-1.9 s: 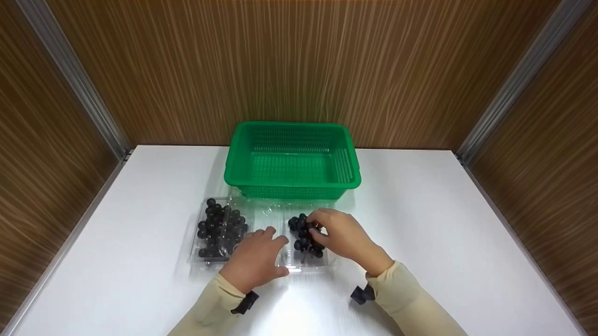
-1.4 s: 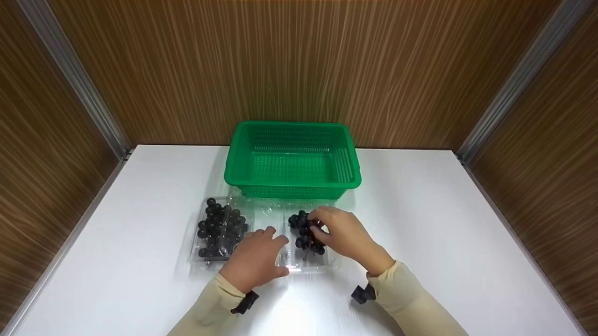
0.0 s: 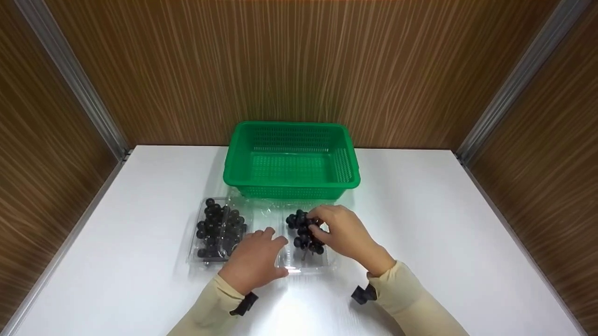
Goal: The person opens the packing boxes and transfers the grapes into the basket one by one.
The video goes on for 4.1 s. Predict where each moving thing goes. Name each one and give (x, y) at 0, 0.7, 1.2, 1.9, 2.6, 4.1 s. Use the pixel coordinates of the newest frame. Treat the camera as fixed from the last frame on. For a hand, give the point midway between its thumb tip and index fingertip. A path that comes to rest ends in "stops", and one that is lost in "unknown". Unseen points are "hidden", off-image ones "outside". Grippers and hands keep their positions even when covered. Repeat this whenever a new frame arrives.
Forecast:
bunch of dark grapes: (306, 231) (307, 229) (308, 227) (310, 222) (314, 217) (323, 207)
left hand: (291, 254) (291, 255) (293, 252) (295, 250) (297, 241) (277, 209)
right hand: (314, 221) (316, 218) (317, 215) (320, 210) (325, 206) (337, 194)

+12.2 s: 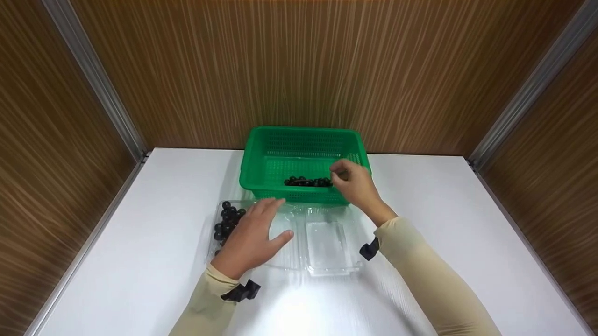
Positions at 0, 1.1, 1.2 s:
right hand: (335, 170) (351, 195) (351, 196)

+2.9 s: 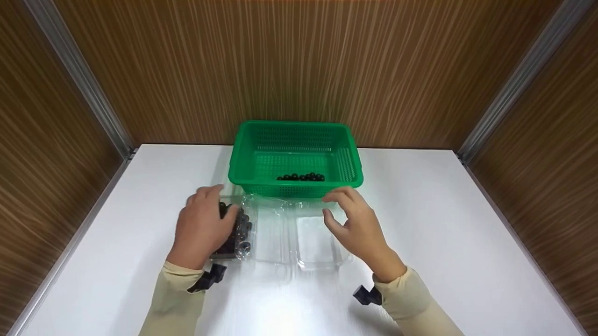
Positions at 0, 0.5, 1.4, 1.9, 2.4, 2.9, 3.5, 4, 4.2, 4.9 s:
open clear plastic clamshell box: (293, 234) (293, 234) (317, 233) (363, 234) (370, 236) stops
clear plastic box of dark grapes: (225, 228) (227, 228) (249, 229) (286, 232) (278, 232) (273, 232) (273, 233) (284, 235) stops
left hand: (235, 194) (221, 207) (252, 219) (290, 227) (278, 230) (273, 229) (262, 218) (277, 223) (279, 224) (284, 239)
right hand: (329, 204) (327, 208) (324, 212) (321, 218) (315, 226) (312, 231) (311, 241) (314, 244) (316, 244) (317, 255)

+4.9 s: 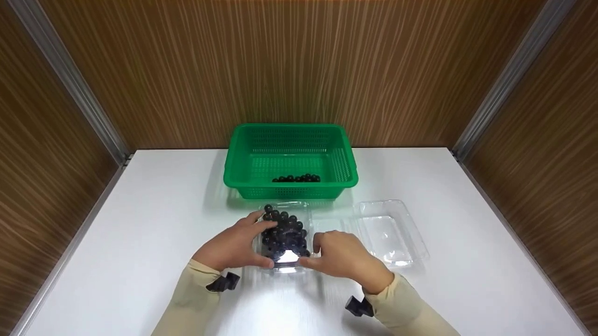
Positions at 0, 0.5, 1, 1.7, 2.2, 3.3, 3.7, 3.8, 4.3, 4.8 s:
left hand: (281, 241) (277, 242) (278, 241) (280, 240) (277, 226) (279, 228) (280, 227) (279, 227) (278, 224) (283, 227)

